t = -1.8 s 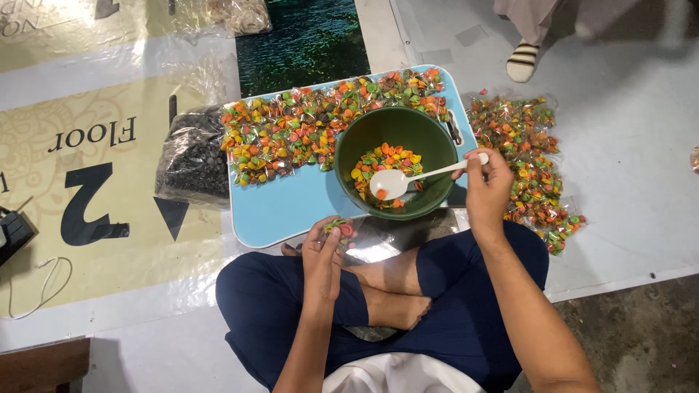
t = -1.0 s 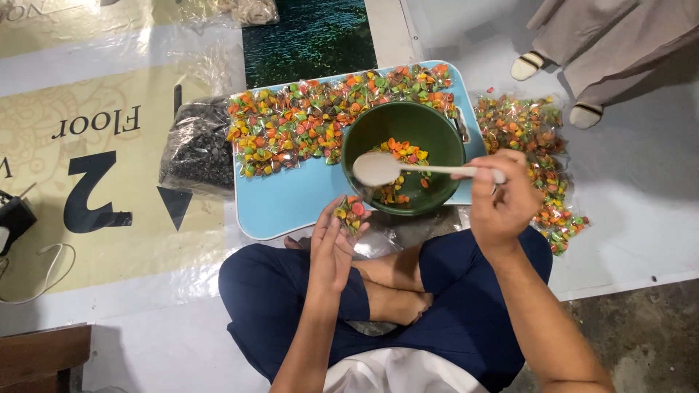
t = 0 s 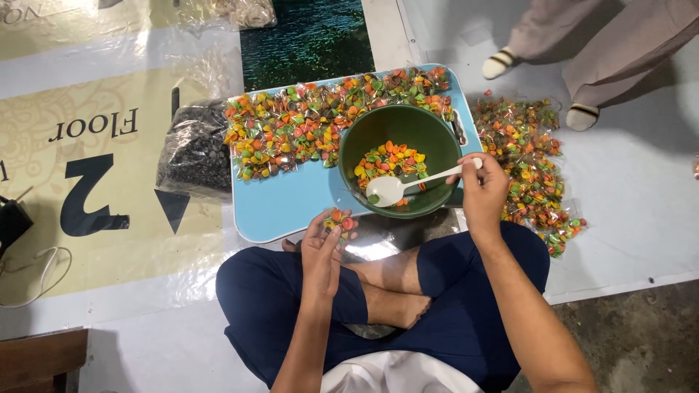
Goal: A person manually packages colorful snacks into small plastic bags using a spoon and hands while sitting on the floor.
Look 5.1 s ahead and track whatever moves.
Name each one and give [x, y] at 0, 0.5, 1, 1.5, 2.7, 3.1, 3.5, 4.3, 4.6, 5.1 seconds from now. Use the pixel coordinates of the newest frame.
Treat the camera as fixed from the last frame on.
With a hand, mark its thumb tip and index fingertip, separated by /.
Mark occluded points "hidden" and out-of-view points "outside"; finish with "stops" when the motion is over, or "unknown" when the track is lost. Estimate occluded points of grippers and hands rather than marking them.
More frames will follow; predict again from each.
white plastic spoon: [419, 181] [431, 167] [419, 180] [433, 187] [418, 177] stops
small clear snack bag: [341, 225] [350, 223] [358, 221] [352, 228] [361, 222] [374, 239] [376, 250] [382, 248] stops
left hand: [339, 227]/[333, 207] [348, 227]/[341, 207] [342, 224]/[348, 203] [345, 224]/[348, 210] [351, 218]/[353, 207] [373, 237]/[368, 223] [372, 239]/[372, 233] [381, 242]/[379, 235] [376, 235]/[376, 231] [377, 232]/[378, 222]
right hand: [466, 162]/[455, 165] [493, 145]/[484, 146] [490, 173]/[480, 171] [478, 178]/[472, 177] [467, 198]/[466, 196] [384, 246]/[384, 237] [388, 245]/[386, 244] [396, 242]/[391, 236] [399, 238]/[394, 237] [393, 230]/[389, 233]

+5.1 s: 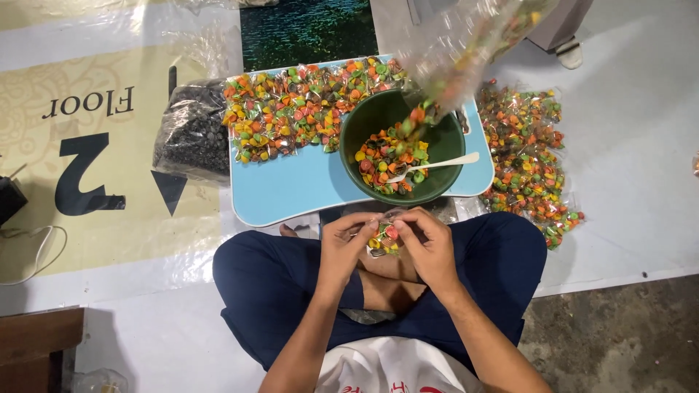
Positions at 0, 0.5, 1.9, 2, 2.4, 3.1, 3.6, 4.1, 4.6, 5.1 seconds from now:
small clear snack bag: [383, 237] [375, 243] [365, 245] stops
large clear bag of colorful snacks: [472, 46] [472, 46] [468, 49] [470, 49] [471, 51] [476, 50] [477, 44] [490, 40] [488, 42] [484, 44]
left hand: [379, 223]/[381, 213] [359, 218]/[372, 228] [358, 240]/[362, 232] [358, 240]/[362, 231] [357, 239]/[360, 231] [357, 239]/[361, 229] [361, 241]/[364, 230] [358, 241]/[362, 229] [362, 236]/[364, 225] [362, 235]/[364, 225]
right hand: [396, 221]/[392, 223] [394, 232]/[377, 230] outside outside outside outside outside [566, 7]/outside [539, 31]/[490, 28] [526, 39]/[484, 49]

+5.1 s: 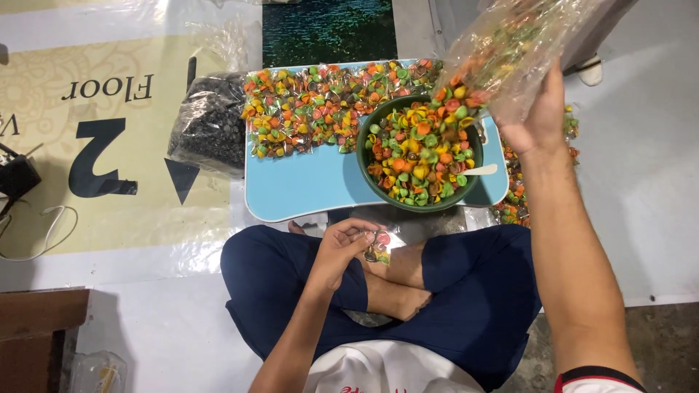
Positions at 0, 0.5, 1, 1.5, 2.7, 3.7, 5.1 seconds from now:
small clear snack bag: [378, 247] [378, 248] [380, 252] [379, 251] [382, 255] [356, 244] [266, 177]
large clear bag of colorful snacks: [522, 52] [513, 46] [508, 49] [508, 49] [508, 49] hidden hidden
left hand: [378, 236]/[379, 227] [378, 239]/[379, 230] [378, 240]/[379, 232] [378, 240]/[379, 233] [380, 258]/[379, 239] [352, 262]/[349, 237] [270, 191]/[258, 179]
right hand: [558, 50]/[513, 58] [503, 105]/[491, 118] [451, 160]/[443, 141] [456, 154]/[449, 148] [378, 268]/[379, 245] [370, 238]/[360, 230] [406, 220]/[402, 221]

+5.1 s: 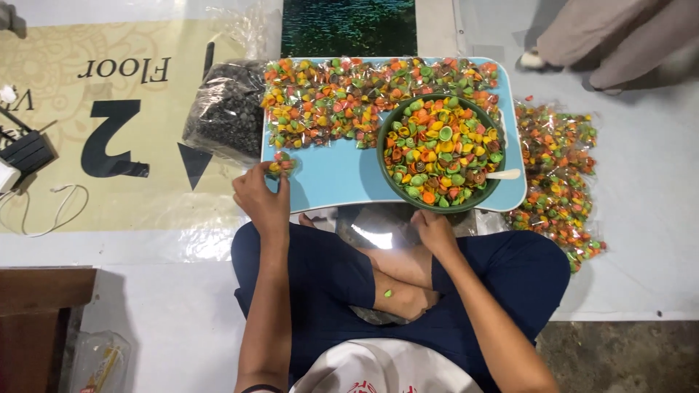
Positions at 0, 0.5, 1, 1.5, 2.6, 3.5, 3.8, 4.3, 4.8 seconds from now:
left hand: [283, 179]/[272, 166] [290, 178]/[274, 173] [288, 175]/[270, 174] [283, 186]/[263, 173] [286, 177]/[272, 172] [292, 180]/[271, 169] [302, 196]/[297, 185] [373, 256]/[381, 241] [372, 246]/[379, 235]
right hand: [416, 216]/[412, 216] [397, 192]/[395, 198] [404, 197]/[398, 209] [380, 296]/[387, 282] [421, 172]/[421, 167] [410, 270]/[410, 266] [405, 235]/[408, 231] [391, 216]/[395, 209] [397, 219]/[401, 217]

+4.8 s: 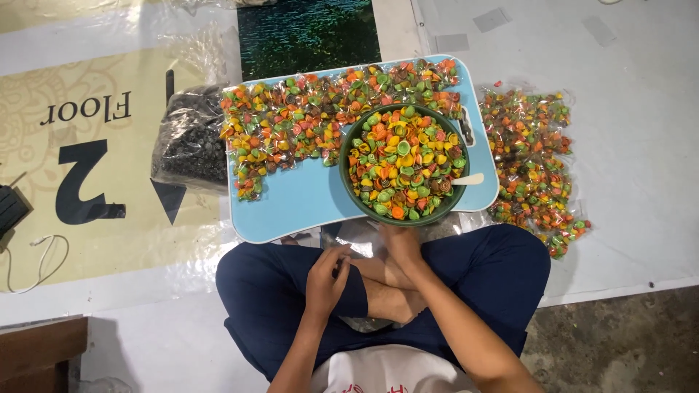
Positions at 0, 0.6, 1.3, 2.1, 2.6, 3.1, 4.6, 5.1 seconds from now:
white plastic spoon: [467, 180] [467, 180] [467, 180] [467, 180] [467, 180] [467, 180] [455, 180] [448, 171]
small clear snack bag: hidden [389, 250] [382, 260] [369, 263] [377, 261] [376, 259] [370, 251] [374, 253]
left hand: [347, 260]/[353, 248] [383, 262]/[386, 258] [368, 263]/[356, 238] [368, 285]/[365, 233] [360, 266]/[364, 254] [361, 262]/[359, 255] [344, 253]/[347, 251] [349, 254]/[353, 252]
right hand: [377, 225]/[382, 222] [408, 249]/[401, 242] [413, 259]/[413, 254] [378, 284]/[377, 276] [389, 259]/[392, 258] [392, 260]/[390, 257] [464, 172]/[455, 171] [455, 158]/[453, 158]

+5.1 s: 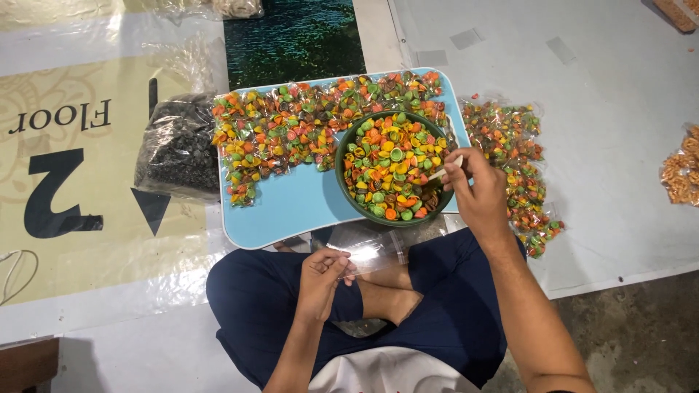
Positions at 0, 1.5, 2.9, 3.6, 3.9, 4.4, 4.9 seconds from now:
white plastic spoon: [441, 171] [478, 183] [458, 191] [468, 193] [463, 192] [484, 187] [444, 197]
small clear snack bag: [369, 254] [354, 236] [371, 205] stops
left hand: [344, 256]/[348, 254] [334, 235]/[335, 235] [345, 211]/[349, 207] [335, 215]/[339, 212] [336, 215]/[340, 210] [343, 211]/[346, 206] [346, 213]/[349, 207]
right hand: [448, 160]/[445, 160] [524, 178]/[508, 181] [509, 200]/[497, 198] [519, 199]/[507, 199] [514, 196]/[502, 197] [546, 184]/[528, 187] [482, 192]/[475, 196]

